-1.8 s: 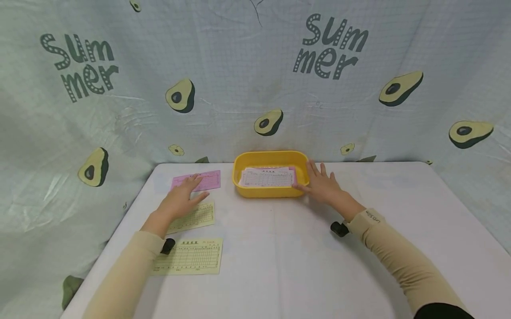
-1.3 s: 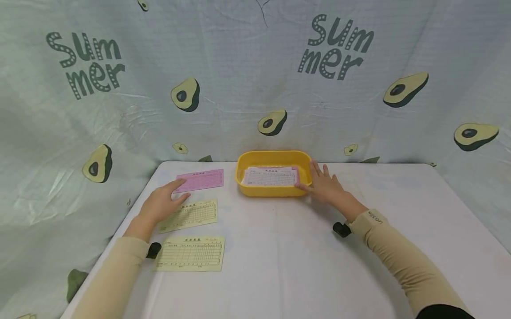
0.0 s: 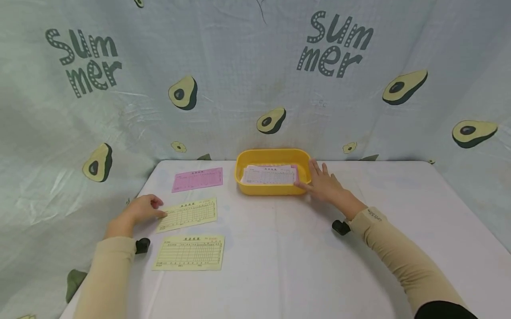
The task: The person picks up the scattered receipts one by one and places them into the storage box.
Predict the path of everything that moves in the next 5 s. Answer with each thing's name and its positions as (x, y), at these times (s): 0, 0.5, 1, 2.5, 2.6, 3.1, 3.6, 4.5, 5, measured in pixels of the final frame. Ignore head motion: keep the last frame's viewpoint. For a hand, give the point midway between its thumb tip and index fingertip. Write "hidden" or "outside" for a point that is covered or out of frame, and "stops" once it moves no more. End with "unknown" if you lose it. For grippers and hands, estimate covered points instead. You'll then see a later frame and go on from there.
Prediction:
yellow receipt: (188, 214) (187, 215) (187, 214) (187, 205) (189, 203) (199, 187) (215, 175) (241, 166) (254, 164)
left hand: (160, 211) (159, 212) (158, 213) (162, 197) (163, 194) (170, 181) (183, 170) (211, 164) (224, 163)

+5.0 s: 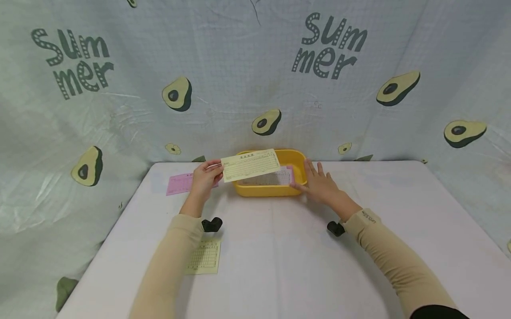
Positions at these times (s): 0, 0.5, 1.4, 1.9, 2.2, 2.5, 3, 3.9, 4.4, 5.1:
yellow receipt: (250, 166) (263, 164) (269, 170) (273, 176) stops
left hand: (219, 164) (232, 161) (242, 161) (243, 160) (241, 158) (241, 158) (230, 166) (195, 202) (176, 231) (161, 240)

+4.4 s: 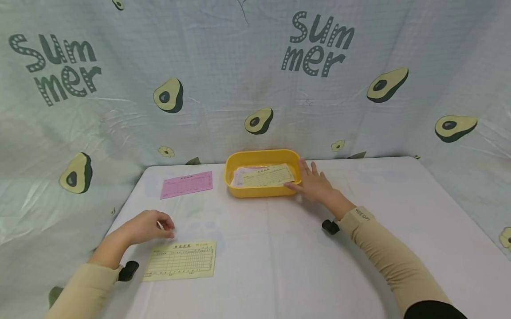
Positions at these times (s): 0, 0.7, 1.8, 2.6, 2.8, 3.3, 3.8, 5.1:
yellow receipt: (180, 261) (180, 261) (179, 259) (179, 248) (180, 242) (196, 217) (213, 200) (244, 173)
left hand: (171, 234) (156, 244) (154, 245) (158, 229) (160, 222) (171, 203) (186, 186) (216, 164)

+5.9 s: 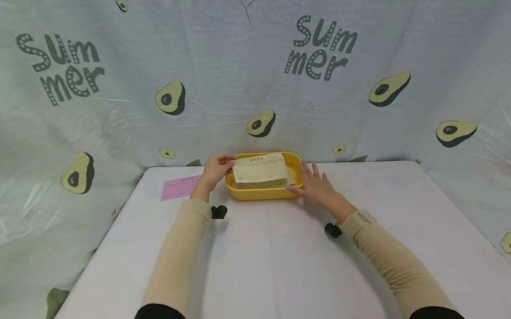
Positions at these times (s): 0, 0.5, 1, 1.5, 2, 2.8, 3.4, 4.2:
yellow receipt: (259, 168) (264, 174) (266, 177) stops
left hand: (232, 160) (240, 163) (241, 163) (240, 160) (238, 155) (211, 157) (183, 166) (152, 190)

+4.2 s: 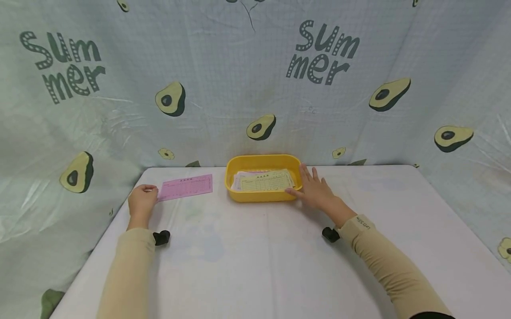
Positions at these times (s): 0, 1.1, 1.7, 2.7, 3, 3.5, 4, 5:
pink receipt: (186, 187) (188, 186) (189, 186) (189, 181) (192, 174) (203, 167) (214, 162) (251, 164)
left hand: (151, 190) (159, 195) (161, 194) (161, 184) (163, 179) (172, 172) (186, 169) (220, 168)

